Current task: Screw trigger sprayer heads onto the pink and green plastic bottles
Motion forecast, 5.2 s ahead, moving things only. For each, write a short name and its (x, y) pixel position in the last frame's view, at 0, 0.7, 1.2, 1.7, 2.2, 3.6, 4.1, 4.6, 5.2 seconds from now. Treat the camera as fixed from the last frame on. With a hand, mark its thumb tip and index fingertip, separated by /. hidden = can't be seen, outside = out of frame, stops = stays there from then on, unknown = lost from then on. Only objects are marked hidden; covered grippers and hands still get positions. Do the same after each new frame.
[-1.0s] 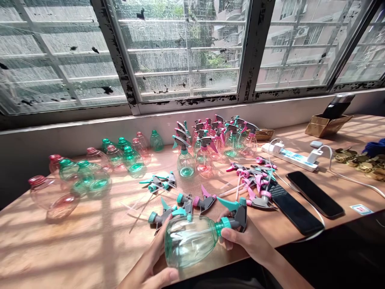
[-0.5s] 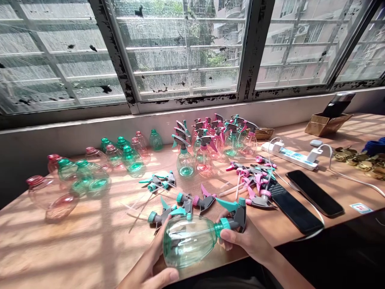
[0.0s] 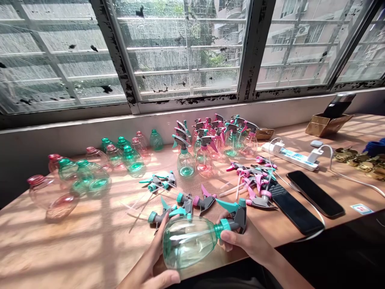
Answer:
left hand: (175, 266)/(169, 216) (174, 268)/(170, 220) (174, 270)/(170, 219) (173, 256)/(170, 214) (170, 265)/(169, 211) (171, 270)/(169, 218) (174, 263)/(168, 214) (168, 267)/(174, 216) (176, 265)/(173, 214)

